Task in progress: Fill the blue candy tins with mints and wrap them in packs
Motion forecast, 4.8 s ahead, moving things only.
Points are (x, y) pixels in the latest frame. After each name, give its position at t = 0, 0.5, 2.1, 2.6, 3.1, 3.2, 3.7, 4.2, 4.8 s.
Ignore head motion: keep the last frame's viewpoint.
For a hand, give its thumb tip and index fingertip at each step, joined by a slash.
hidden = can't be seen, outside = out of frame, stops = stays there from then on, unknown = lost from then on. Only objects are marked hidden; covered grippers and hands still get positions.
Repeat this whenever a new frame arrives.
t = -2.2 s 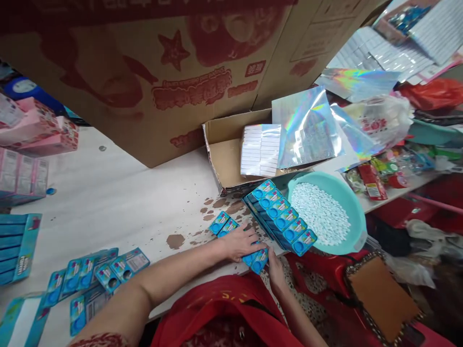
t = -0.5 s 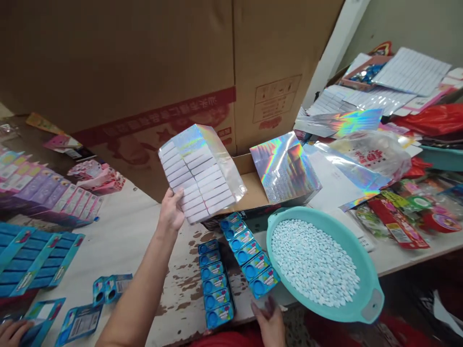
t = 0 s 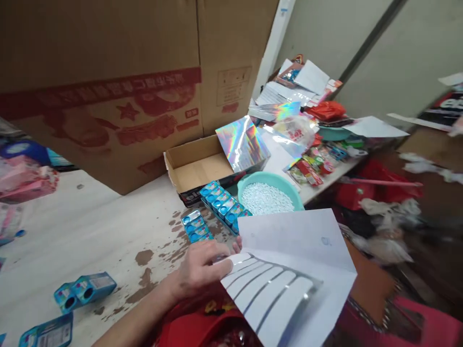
holographic sticker sheet with white strips: (289, 275) (279, 272) (199, 296) (192, 287) (190, 293) (189, 294) (197, 296) (191, 306) (180, 289)
small holographic sticker: hidden hidden hidden hidden hidden hidden hidden (162, 320) (191, 277)
left hand: (228, 269)/(234, 266) (251, 284)/(244, 252) unknown

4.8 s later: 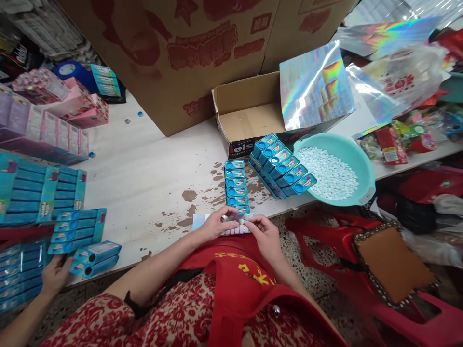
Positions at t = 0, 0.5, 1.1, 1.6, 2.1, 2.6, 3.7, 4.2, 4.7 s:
small holographic sticker: (241, 220) (233, 211) hidden hidden hidden (235, 209) (232, 209) (234, 208) (236, 208)
left hand: (235, 221)/(235, 216) (229, 212)/(227, 211) (222, 223)/(231, 213) (222, 224)/(230, 212) (223, 219)/(228, 213) (227, 210)/(229, 210) (226, 211)/(225, 213) (227, 210)/(226, 208) (222, 215)/(227, 217)
right hand: (245, 222)/(247, 223) (241, 209)/(241, 211) (236, 222)/(232, 221) (235, 224)/(231, 224) (239, 219)/(237, 221) (243, 209)/(243, 212) (238, 207)/(241, 212) (239, 207)/(241, 212) (242, 203)/(247, 205)

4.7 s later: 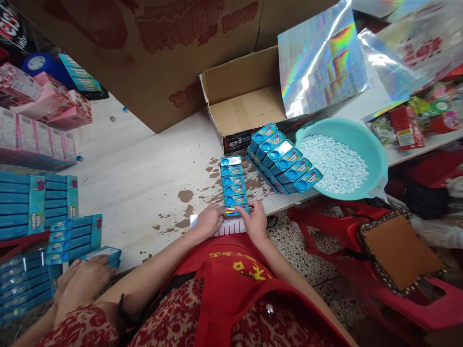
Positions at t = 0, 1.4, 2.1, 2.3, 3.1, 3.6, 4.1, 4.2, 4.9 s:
holographic sticker sheet with white strips: (229, 227) (225, 229) (224, 229) (224, 229) (224, 229) (216, 228) (221, 228) stops
small holographic sticker: hidden (192, 228) (223, 219) (227, 213) (233, 205) (233, 203) stops
left hand: (219, 216)/(225, 218) (196, 219)/(194, 222) (222, 221)/(218, 225) (224, 213)/(223, 213) (225, 214)/(231, 198) (196, 223)/(194, 220) (191, 223)/(192, 215) (192, 223)/(191, 215) (193, 217)/(192, 212)
right hand: (239, 204)/(245, 205) (200, 229)/(197, 227) (229, 216)/(231, 219) (235, 210)/(236, 212) (237, 195)/(245, 194) (218, 208)/(216, 203) (197, 228)/(189, 222) (196, 229)/(190, 225) (197, 232)/(190, 224)

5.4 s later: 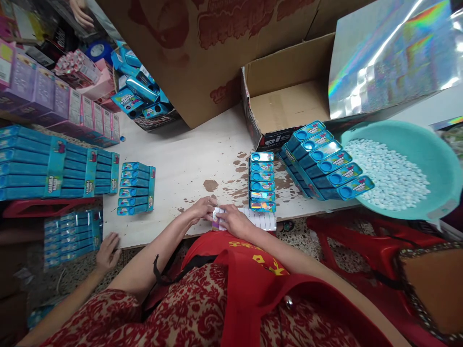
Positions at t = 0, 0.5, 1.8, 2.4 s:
small holographic sticker: (216, 215) (225, 213) (259, 186) (261, 186)
left hand: (217, 210)/(215, 204) (219, 197)/(219, 197) unknown
right hand: (220, 222)/(215, 218) (227, 210)/(229, 214) (267, 181)/(270, 182) (273, 215)/(274, 218)

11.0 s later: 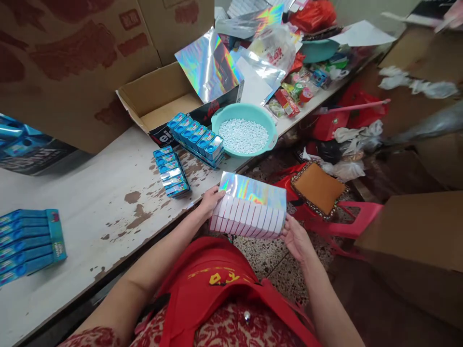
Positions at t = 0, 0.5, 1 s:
holographic sticker sheet with white strips: (249, 206) (250, 223) (237, 207)
left hand: (229, 192)/(224, 194) (229, 216)/(229, 210) (207, 211)/(209, 201)
right hand: (286, 219)/(278, 215) (276, 221)/(275, 218) (259, 214)/(257, 210)

